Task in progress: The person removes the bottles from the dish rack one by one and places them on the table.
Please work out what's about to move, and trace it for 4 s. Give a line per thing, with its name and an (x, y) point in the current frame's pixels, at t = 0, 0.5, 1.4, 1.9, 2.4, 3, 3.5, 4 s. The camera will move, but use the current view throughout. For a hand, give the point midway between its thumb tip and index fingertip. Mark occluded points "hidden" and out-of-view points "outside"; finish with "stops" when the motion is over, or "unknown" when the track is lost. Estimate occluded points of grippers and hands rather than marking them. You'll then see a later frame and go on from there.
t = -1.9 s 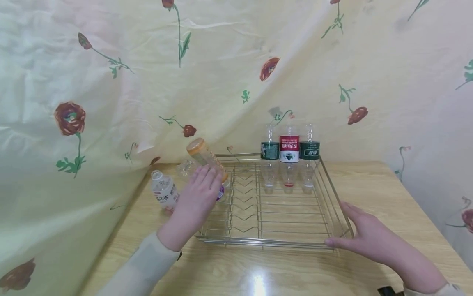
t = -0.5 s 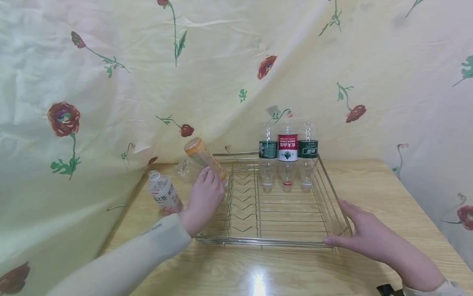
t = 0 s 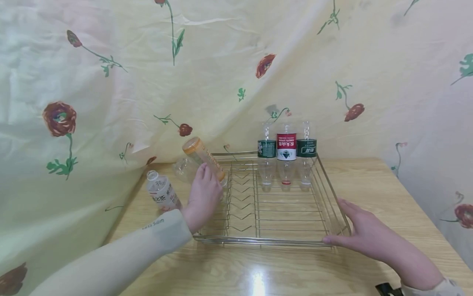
clear bottle with purple label: (197, 178) (197, 178) (194, 177) (194, 179) (197, 180) (208, 180) (218, 181) (224, 181)
left hand: (220, 184) (219, 183) (216, 179) (209, 182) (207, 180) (213, 182) (218, 181) (227, 186)

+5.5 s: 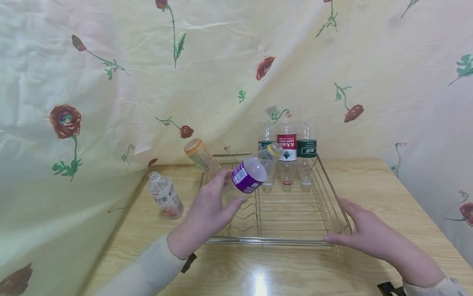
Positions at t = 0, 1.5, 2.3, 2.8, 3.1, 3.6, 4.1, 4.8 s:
clear bottle with purple label: (242, 181) (264, 186) (281, 191) (284, 194) (288, 196) (288, 197) (292, 196) (311, 190)
left hand: (247, 187) (271, 187) (288, 196) (291, 198) (293, 200) (294, 200) (288, 204) (273, 204)
right hand: (341, 218) (310, 210) (285, 210) (283, 212) (286, 212) (287, 213) (292, 212) (308, 204)

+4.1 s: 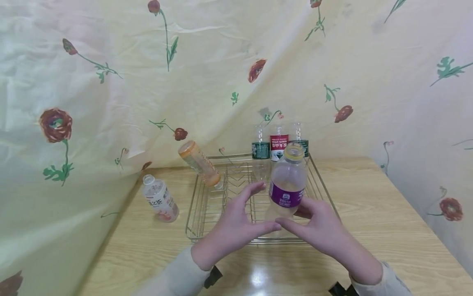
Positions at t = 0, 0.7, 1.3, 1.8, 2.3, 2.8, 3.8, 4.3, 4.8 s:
clear bottle with purple label: (285, 195) (303, 189) (316, 182) (335, 176) (348, 170) (365, 164) (372, 167) (362, 173) (359, 177)
left hand: (281, 202) (267, 203) (257, 203) (244, 202) (230, 203) (218, 209) (208, 216) stops
right hand: (286, 210) (301, 203) (313, 198) (328, 193) (339, 188) (356, 184) (367, 187) (360, 192) (358, 192)

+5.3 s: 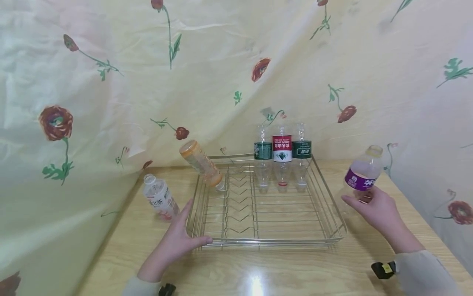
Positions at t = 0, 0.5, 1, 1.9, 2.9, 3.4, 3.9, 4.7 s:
right hand: (357, 193) (356, 196) (355, 198) (366, 196) (386, 185) (387, 181) (392, 176) (382, 172)

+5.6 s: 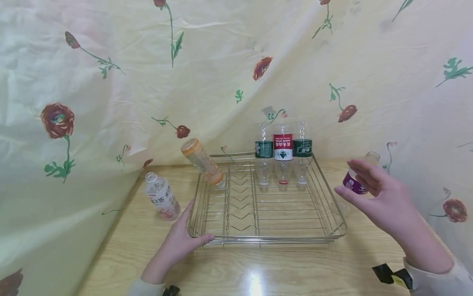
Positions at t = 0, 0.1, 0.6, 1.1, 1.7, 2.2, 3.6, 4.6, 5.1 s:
right hand: (352, 174) (349, 175) (341, 175) (332, 172) (319, 170) (313, 167) (275, 164) (256, 161) (248, 161)

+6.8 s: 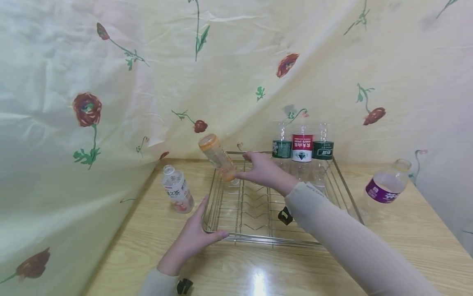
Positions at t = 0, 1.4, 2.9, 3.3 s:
right hand: (245, 165) (236, 164) (228, 166) (231, 163)

